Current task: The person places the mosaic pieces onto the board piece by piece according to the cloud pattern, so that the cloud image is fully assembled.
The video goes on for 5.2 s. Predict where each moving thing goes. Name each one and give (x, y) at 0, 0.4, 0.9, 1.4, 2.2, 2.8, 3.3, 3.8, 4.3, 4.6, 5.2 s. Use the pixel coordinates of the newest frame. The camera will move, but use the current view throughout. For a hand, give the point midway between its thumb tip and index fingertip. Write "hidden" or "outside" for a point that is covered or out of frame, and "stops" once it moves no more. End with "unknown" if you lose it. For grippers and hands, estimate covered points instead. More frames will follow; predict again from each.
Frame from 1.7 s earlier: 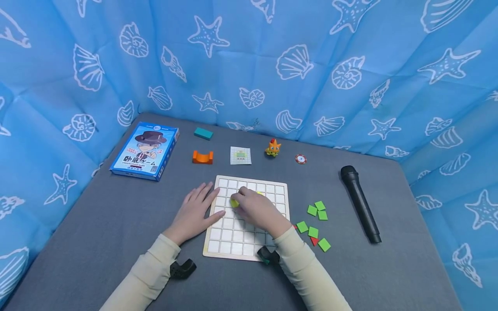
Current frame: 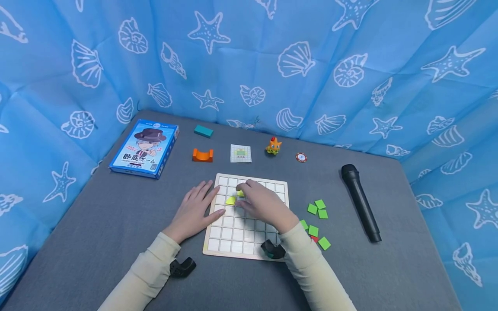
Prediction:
yellow quarter-circle mosaic piece: (308, 250) (308, 250) (305, 252) (304, 252) (300, 256) (298, 257) (297, 240) (240, 208) (231, 214) stops
right hand: (241, 199) (281, 211) (311, 248) (306, 257) (303, 258) (298, 259) (296, 242) (243, 211) (235, 215) stops

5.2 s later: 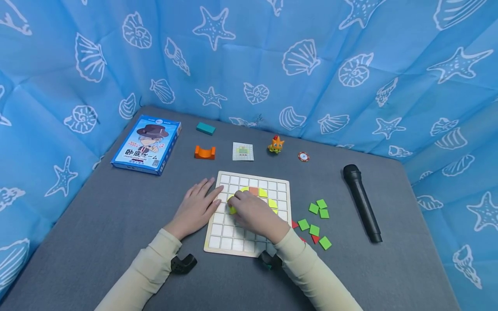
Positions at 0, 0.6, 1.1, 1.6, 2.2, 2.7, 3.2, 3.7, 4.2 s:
green square mosaic piece: (322, 204) (322, 204) (322, 204) (322, 203) (322, 203) (321, 203) (322, 202) (321, 200) (301, 190)
right hand: (236, 211) (237, 209) (239, 208) (302, 201) (330, 204) (326, 203) (326, 203) (326, 201) (305, 193)

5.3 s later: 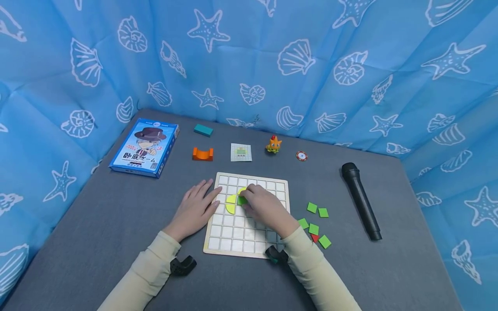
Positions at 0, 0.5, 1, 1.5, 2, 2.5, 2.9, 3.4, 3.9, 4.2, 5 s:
green square mosaic piece: (312, 207) (312, 207) (312, 207) (312, 207) (312, 206) (311, 205) (303, 200) (281, 202) (258, 202) (256, 200) (251, 201)
right hand: (246, 201) (246, 201) (253, 200) (304, 199) (317, 208) (316, 206) (309, 202) (285, 204) (264, 204) (261, 203) (257, 205)

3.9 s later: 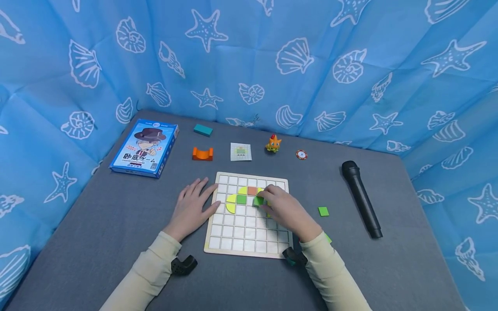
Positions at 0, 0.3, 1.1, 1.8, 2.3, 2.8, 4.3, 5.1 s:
green square mosaic piece: (324, 211) (324, 211) (324, 211) (324, 211) (324, 211) (321, 209) (272, 203) (263, 201)
right hand: (264, 203) (261, 202) (257, 204) (293, 200) (328, 211) (326, 209) (277, 205) (267, 203)

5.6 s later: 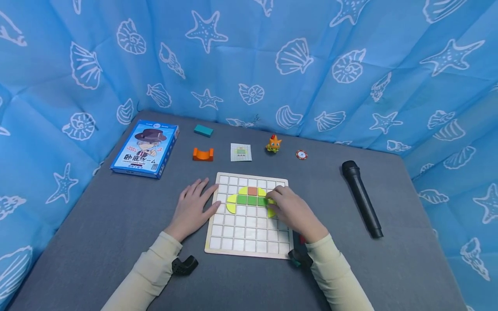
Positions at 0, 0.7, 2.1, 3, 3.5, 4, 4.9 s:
green square mosaic piece: (303, 223) (303, 223) (303, 214) (257, 213) (244, 210) stops
right hand: (272, 204) (316, 215) (307, 216) (262, 217) (249, 213) (245, 215) (291, 212)

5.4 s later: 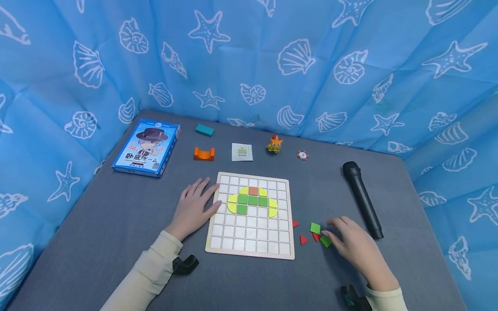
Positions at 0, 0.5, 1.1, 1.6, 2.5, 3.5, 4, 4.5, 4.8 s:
green square mosaic piece: (326, 241) (325, 241) (318, 226) (317, 226) (273, 216) (252, 211) stops
right hand: (329, 230) (331, 244) (323, 228) (323, 228) (281, 221) (258, 215) unknown

